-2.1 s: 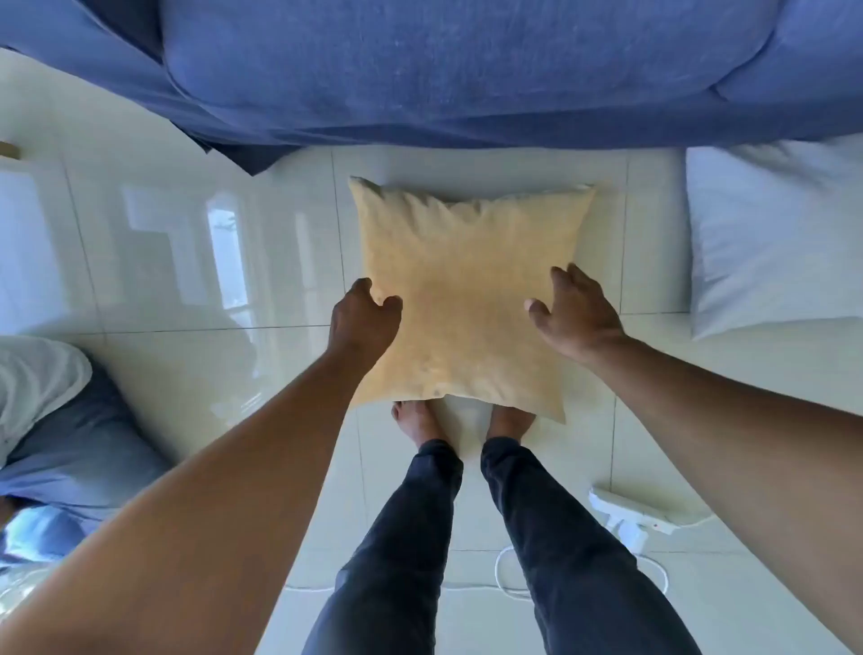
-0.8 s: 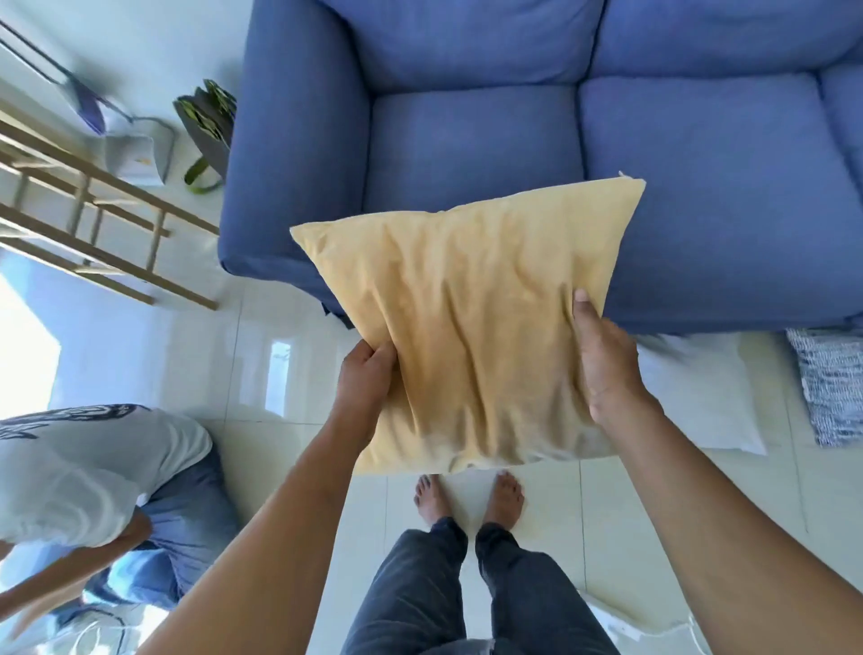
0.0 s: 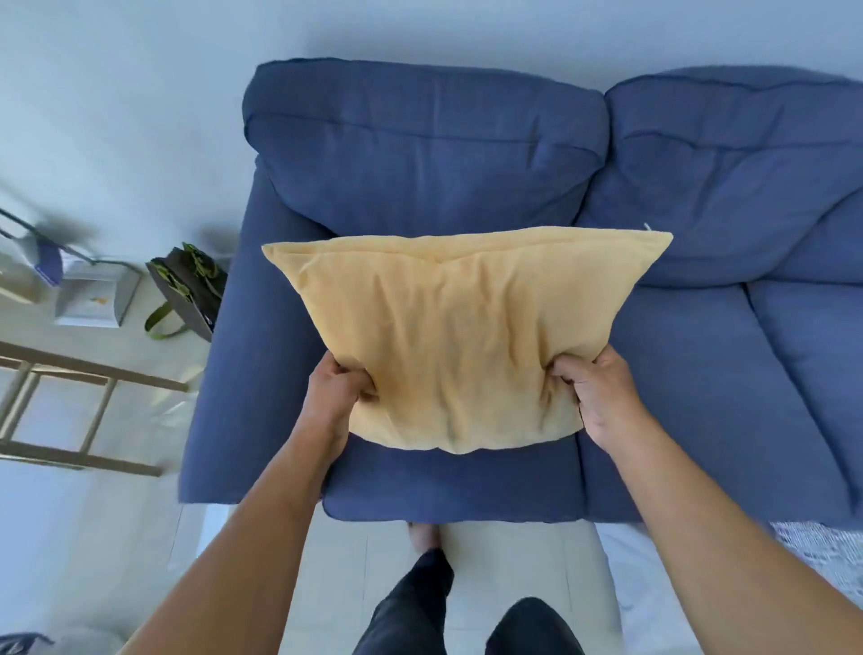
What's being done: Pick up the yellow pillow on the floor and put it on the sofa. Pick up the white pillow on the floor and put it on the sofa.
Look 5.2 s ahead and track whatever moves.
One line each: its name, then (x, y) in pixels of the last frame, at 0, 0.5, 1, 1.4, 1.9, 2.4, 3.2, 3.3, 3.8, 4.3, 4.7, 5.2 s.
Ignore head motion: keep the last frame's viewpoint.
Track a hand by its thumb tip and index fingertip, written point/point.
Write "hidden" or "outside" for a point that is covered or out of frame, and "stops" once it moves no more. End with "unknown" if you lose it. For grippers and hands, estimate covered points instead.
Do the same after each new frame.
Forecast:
yellow pillow: (465, 340) (448, 290) (443, 281) (439, 285) (416, 274) stops
white pillow: (643, 594) (643, 594) (643, 594) (643, 594) (643, 594) (643, 594) (643, 594) (643, 594) (643, 594) (682, 570) (731, 626) outside
left hand: (368, 391)/(374, 357) (394, 288)/(389, 269) (373, 184)/(367, 187) (354, 196)/(351, 203) (453, 246)/(430, 219) (665, 386)/(659, 337) outside outside/(862, 605) (779, 584)/(759, 558) (683, 535)/(665, 516) (731, 580)/(720, 572) outside
right hand: (545, 369)/(549, 342) (509, 286)/(516, 267) (534, 185)/(541, 183) (550, 196)/(553, 200) (574, 237)/(587, 237) (739, 460)/(798, 457) outside outside outside (722, 607)/(709, 630) outside outside

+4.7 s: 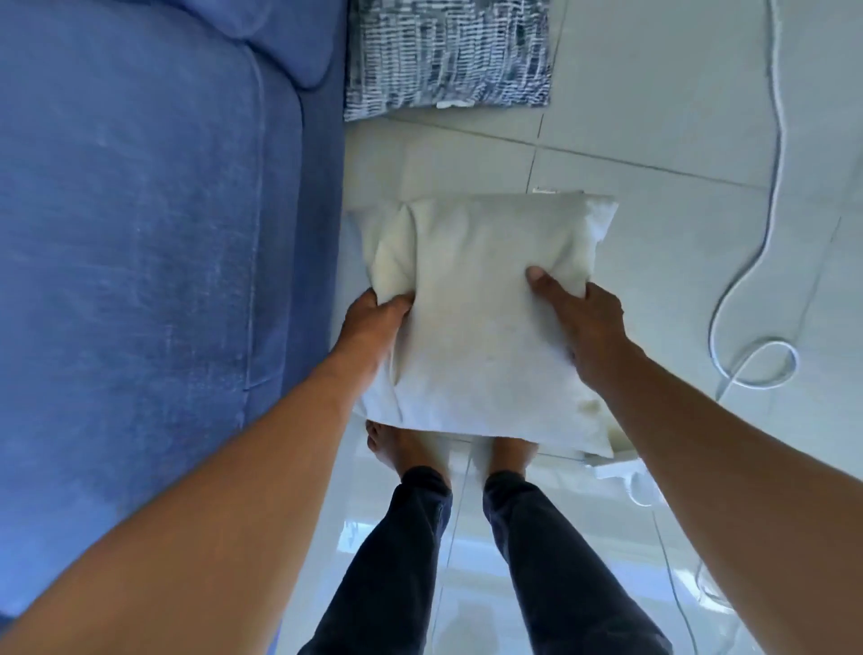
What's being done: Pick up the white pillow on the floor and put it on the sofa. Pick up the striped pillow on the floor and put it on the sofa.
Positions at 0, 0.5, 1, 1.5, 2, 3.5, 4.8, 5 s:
white pillow: (483, 319) (634, 190) hidden hidden outside outside stops

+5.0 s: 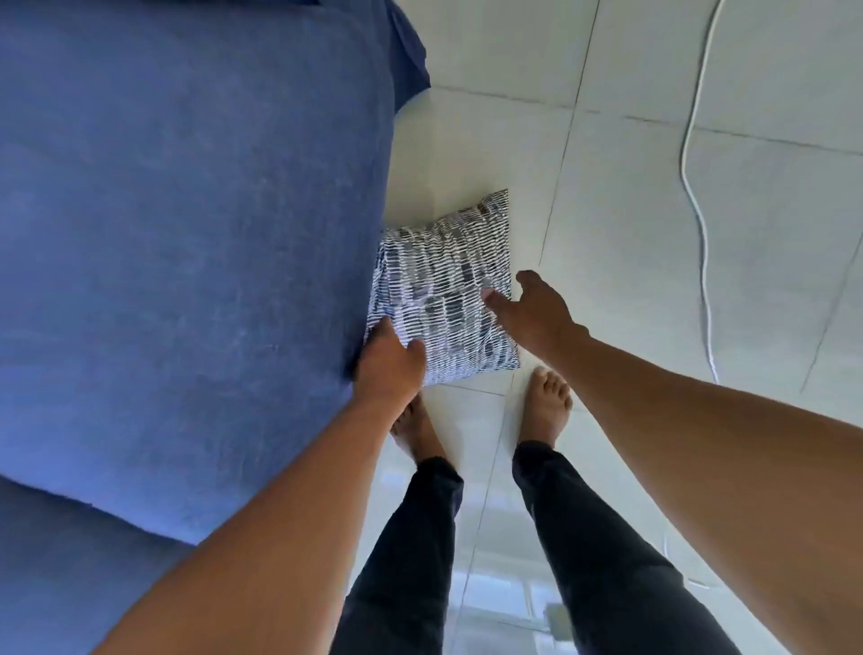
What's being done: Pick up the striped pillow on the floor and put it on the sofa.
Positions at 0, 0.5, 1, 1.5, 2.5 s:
black-and-white striped pillow: (442, 293) (457, 298) (618, 297) hidden outside
left hand: (414, 342)/(390, 328) (443, 307)/(436, 305) (547, 331)/(506, 303) unknown
right hand: (484, 286)/(516, 285) (483, 264)/(495, 282) (721, 218)/(702, 224) unknown

